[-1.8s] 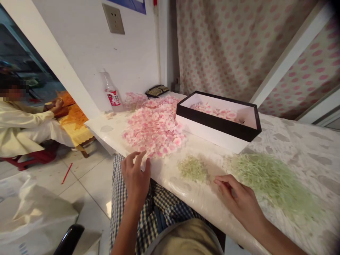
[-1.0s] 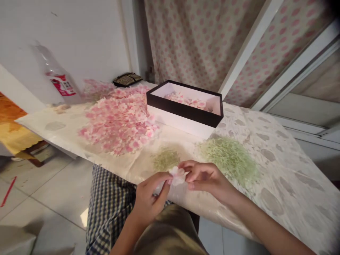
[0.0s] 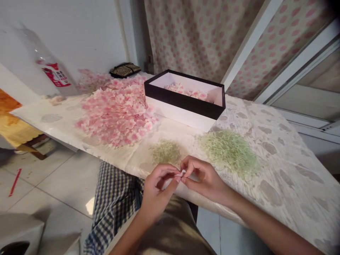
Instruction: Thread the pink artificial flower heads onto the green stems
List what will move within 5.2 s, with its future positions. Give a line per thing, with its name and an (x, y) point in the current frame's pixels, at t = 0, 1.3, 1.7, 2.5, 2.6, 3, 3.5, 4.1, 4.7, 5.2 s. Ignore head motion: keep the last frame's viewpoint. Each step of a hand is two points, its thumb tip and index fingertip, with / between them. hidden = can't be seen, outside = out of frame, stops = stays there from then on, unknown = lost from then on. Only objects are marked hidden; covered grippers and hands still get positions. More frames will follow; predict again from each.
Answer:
pink artificial flower head: (181, 175) (187, 163) (190, 165) (189, 176) (190, 178) (185, 175) (183, 172) (187, 189) (200, 175) (212, 166)
pink artificial flower petal layer: hidden hidden (119, 140) (178, 170) (180, 171) (180, 171) (181, 170) hidden hidden hidden
thin green stem: hidden hidden hidden hidden hidden hidden hidden hidden (196, 131) (188, 153)
left hand: (179, 177)/(179, 173) (131, 139)/(127, 131) (128, 132)/(129, 134) (166, 165)/(175, 162) (169, 166)/(178, 164) (176, 171)/(173, 152) (178, 175)/(177, 161) (192, 136)/(197, 136) (195, 129)/(196, 132) (183, 154)/(185, 160)
right hand: (182, 179)/(190, 181) (185, 164)/(184, 162) (187, 169)/(188, 165) (190, 189)/(192, 181) (188, 187)/(190, 180) (185, 182)/(188, 179) (183, 178)/(187, 177) (187, 196)/(191, 186) (198, 182)/(203, 176) (216, 173)/(216, 168)

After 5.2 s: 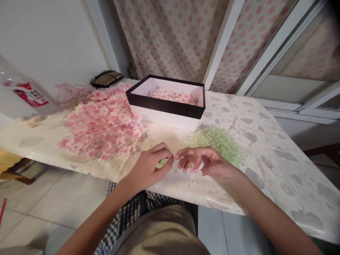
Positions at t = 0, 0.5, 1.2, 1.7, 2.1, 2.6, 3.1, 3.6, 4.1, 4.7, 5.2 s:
pink artificial flower head: (194, 169) (187, 195) (188, 207) (187, 220) (185, 222) (187, 221) (191, 226) (190, 224) (189, 222) (188, 219) (179, 211)
thin green stem: (174, 159) (168, 191) (165, 191) (167, 201) (179, 214) (181, 217) hidden hidden hidden hidden (173, 210)
left hand: (171, 159)/(173, 165) (168, 189)/(172, 190) (162, 193)/(166, 192) (168, 203)/(171, 210) (180, 216)/(182, 226) (181, 218)/(184, 227) (186, 221)/(191, 230) (186, 221)/(189, 230) (185, 224)/(192, 231) (187, 225)/(188, 236) (176, 209)/(177, 222)
right hand: (198, 175)/(198, 169) (196, 207)/(193, 200) (197, 216)/(192, 207) (194, 226)/(192, 216) (189, 227)/(189, 222) (187, 226)/(189, 222) (190, 231)/(192, 225) (191, 231)/(193, 224) (188, 232)/(190, 219) (190, 233)/(186, 213) (177, 162)/(174, 161)

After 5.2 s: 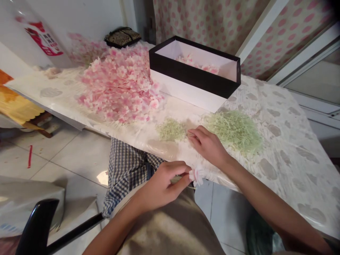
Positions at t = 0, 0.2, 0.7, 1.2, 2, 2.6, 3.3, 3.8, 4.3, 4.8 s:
pink artificial flower head: (197, 176) (194, 161) (196, 140) (208, 152) (204, 160) (192, 160) (184, 147) (205, 140) (205, 140) hidden
thin green stem: (188, 174) (185, 162) hidden hidden hidden hidden hidden hidden hidden hidden
left hand: (192, 174)/(191, 185) (188, 163)/(184, 174) (193, 145)/(196, 151) (200, 154)/(205, 151) (195, 164)/(202, 162) (186, 164)/(194, 160) (180, 153)/(186, 151) (181, 146)/(193, 140) (141, 116)/(142, 119) (177, 129)/(178, 130)
right hand: (192, 136)/(188, 136) (193, 136)/(191, 138) (203, 133)/(204, 134) (213, 125)/(210, 126) (195, 138)/(188, 141) (192, 141)/(191, 144) (213, 120)/(213, 121) (210, 124)/(211, 121) (206, 126)/(207, 127) (196, 145)/(198, 145)

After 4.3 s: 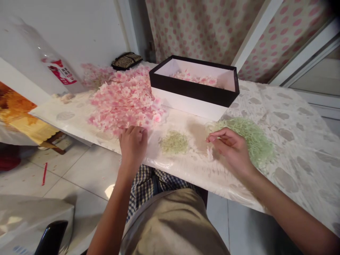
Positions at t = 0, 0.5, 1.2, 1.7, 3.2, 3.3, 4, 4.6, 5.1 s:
pink artificial flower head: hidden (180, 144) (197, 158) (196, 163) (200, 169) (200, 170) (193, 161) (201, 170) (226, 141)
left hand: (145, 131)/(146, 133) (180, 143)/(181, 143) (198, 157)/(198, 163) (202, 159)/(198, 169) (203, 165)/(200, 176) (204, 167)/(201, 177) (189, 164)/(190, 172) (195, 174)/(199, 177) (195, 166)/(201, 163)
right hand: (210, 138)/(211, 138) (201, 159)/(203, 159) (206, 166)/(206, 173) (207, 173)/(205, 180) (210, 178)/(213, 188) (211, 180)/(212, 188) (204, 172)/(204, 177) (202, 172)/(205, 173) (224, 142)/(229, 143)

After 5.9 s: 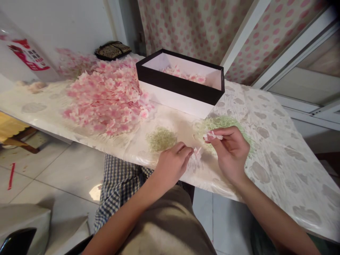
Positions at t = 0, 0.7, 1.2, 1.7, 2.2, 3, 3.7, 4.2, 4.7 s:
pink artificial flower head: (196, 157) (182, 152) (180, 152) (178, 183) (169, 204) (171, 214) (179, 196) (206, 173) (190, 149)
thin green stem: hidden hidden (172, 160) (178, 166) (180, 177) (177, 183) (175, 188) (193, 170) hidden
pink artificial flower head: (212, 136) (198, 162) (201, 149) (201, 146) (191, 177) (193, 190) (186, 178) (193, 172) (194, 145)
left hand: (188, 153)/(192, 154) (183, 155)/(184, 165) (175, 164)/(178, 156) (178, 164)/(180, 166) (183, 178)/(188, 179) (185, 190)/(191, 194) (172, 180)/(182, 173) (189, 171)/(191, 161) (138, 126)/(146, 117)
right hand: (210, 135)/(213, 135) (196, 165)/(198, 161) (197, 151)/(201, 149) (196, 147)/(199, 144) (192, 182)/(190, 178) (191, 198)/(195, 190) (186, 150)/(179, 150) (194, 140)/(189, 138) (206, 131)/(201, 131)

